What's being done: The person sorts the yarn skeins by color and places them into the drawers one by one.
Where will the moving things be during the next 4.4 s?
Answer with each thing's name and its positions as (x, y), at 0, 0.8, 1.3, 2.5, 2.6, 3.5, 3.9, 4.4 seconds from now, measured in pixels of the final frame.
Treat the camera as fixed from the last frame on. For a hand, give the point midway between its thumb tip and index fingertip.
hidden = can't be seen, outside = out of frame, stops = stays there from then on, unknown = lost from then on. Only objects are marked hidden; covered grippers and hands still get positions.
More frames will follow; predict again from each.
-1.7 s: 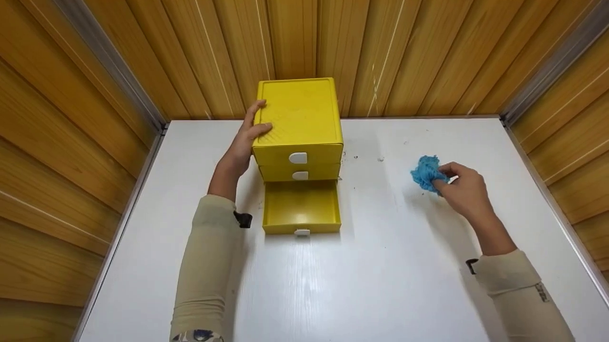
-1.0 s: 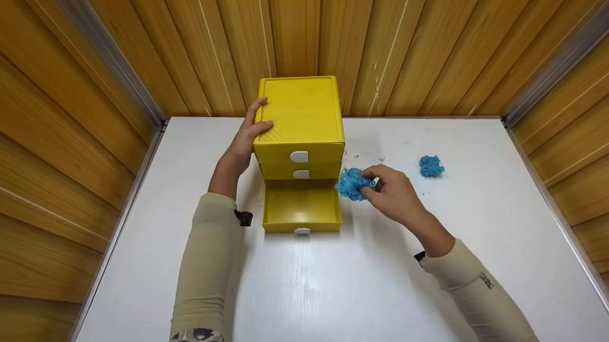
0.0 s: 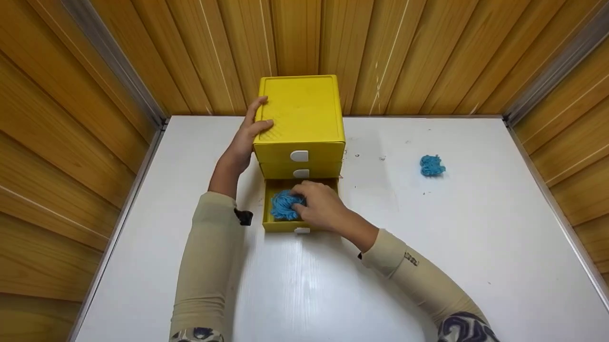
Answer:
right hand: (295, 205) (283, 209) (299, 206) (410, 189) (417, 185) (441, 163) (435, 164) (433, 166)

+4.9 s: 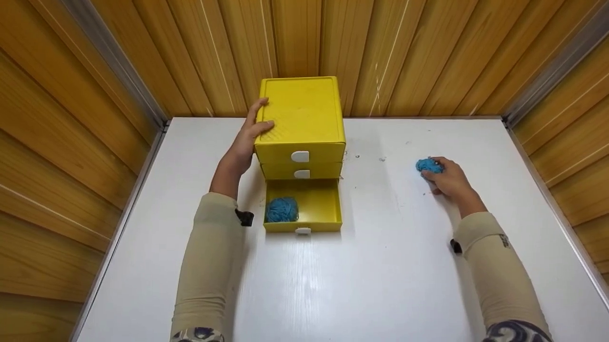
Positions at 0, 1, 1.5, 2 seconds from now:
smaller blue yarn skein: (429, 167) (428, 167) (417, 162) (390, 166)
right hand: (433, 167) (432, 166) (421, 163) (391, 167)

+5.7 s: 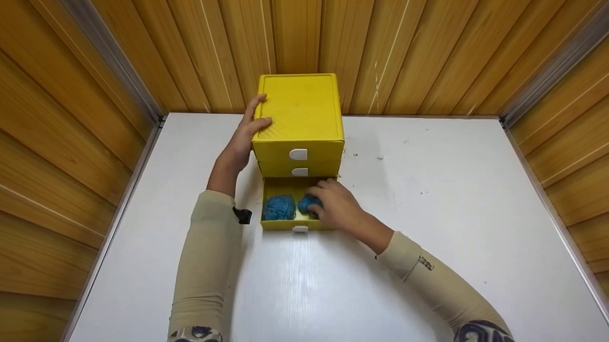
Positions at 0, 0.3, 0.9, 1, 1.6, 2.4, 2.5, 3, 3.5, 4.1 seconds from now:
right hand: (312, 203) (314, 209) (313, 235) (311, 236) (307, 233) (307, 232) (307, 231) (308, 225) (309, 224) (310, 215)

